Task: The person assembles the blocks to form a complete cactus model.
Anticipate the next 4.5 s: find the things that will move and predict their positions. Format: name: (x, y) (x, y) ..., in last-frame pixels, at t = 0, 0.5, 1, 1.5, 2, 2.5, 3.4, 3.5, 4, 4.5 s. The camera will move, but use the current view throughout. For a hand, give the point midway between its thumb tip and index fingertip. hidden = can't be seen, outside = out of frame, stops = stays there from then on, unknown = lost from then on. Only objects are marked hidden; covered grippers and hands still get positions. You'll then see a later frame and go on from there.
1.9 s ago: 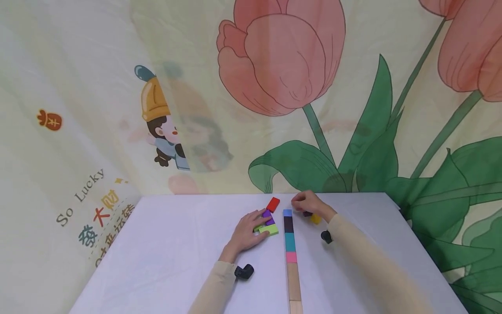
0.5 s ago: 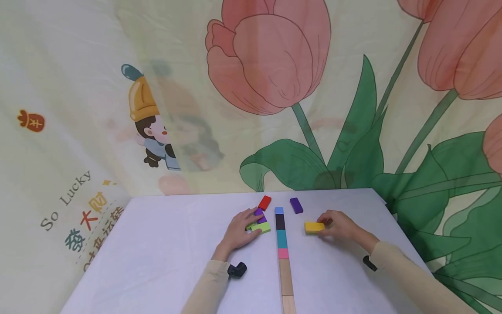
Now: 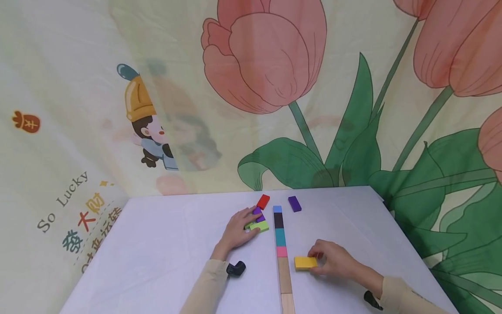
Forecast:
yellow rectangular block: (306, 263) (303, 272) stops
purple rectangular block: (294, 203) (294, 203) (294, 203) (294, 203) (294, 203) (294, 203) (292, 205) (294, 206) (303, 232) (307, 250)
right hand: (308, 267) (306, 277) (302, 277) (303, 278) (300, 273) (303, 221) (294, 202) (294, 203) (302, 228) (306, 247)

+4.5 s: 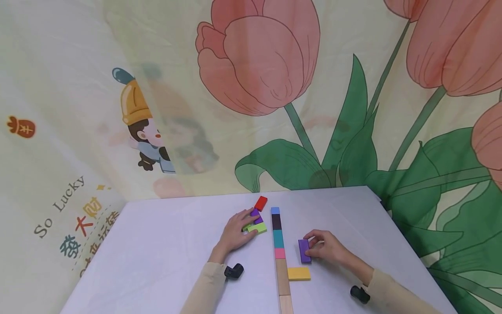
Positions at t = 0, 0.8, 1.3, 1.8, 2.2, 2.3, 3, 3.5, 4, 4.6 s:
right hand: (303, 248) (304, 254) (303, 260) (301, 263) (302, 260) (303, 257) (302, 259) stops

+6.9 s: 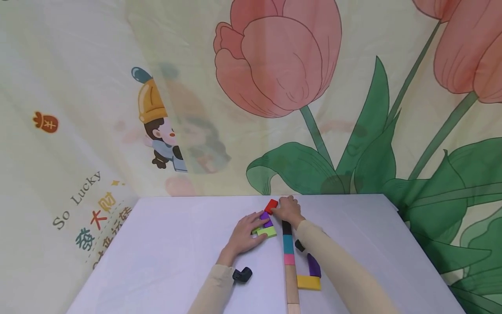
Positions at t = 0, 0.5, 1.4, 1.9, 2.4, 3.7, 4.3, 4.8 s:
red rectangular block: (271, 206) (271, 207) (272, 201) (295, 215) (311, 235) (312, 243) stops
right hand: (275, 207) (275, 207) (274, 196) (296, 209) (312, 228) (312, 237) stops

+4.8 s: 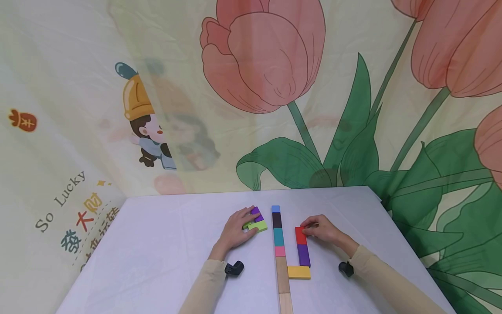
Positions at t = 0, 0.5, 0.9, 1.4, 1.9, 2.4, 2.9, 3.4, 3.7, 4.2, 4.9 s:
right hand: (301, 231) (300, 236) (296, 252) (296, 250) (298, 249) (300, 248) (301, 241) (299, 250) stops

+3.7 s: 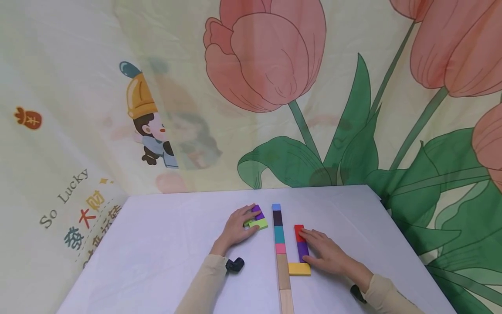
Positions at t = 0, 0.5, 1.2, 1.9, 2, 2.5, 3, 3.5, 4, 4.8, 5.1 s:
long lime green block: (258, 224) (258, 225) (262, 233) (265, 248) stops
purple rectangular block: (257, 212) (257, 212) (257, 212) (257, 212) (257, 212) (257, 212) (257, 212) (257, 212) (258, 212) (259, 229) (257, 230)
left hand: (258, 220) (255, 227) (259, 235) (263, 250) (263, 251) (263, 247) (263, 247) (250, 224) (256, 212) (257, 222) (256, 224)

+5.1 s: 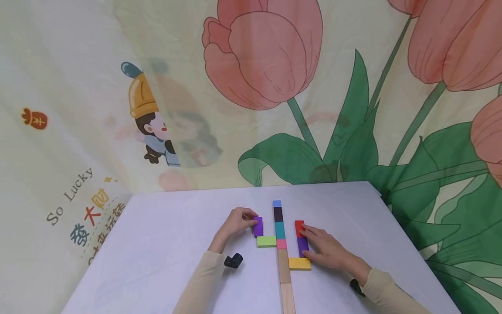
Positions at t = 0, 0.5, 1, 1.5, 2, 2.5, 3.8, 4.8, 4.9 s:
small lime green square block: (246, 215) (246, 215) (246, 215) (246, 215) (246, 215) (246, 215) (247, 212) (256, 211) (258, 211)
left hand: (257, 221) (258, 224) (258, 229) (259, 230) (261, 236) (261, 236) (247, 213) (254, 209) (255, 210)

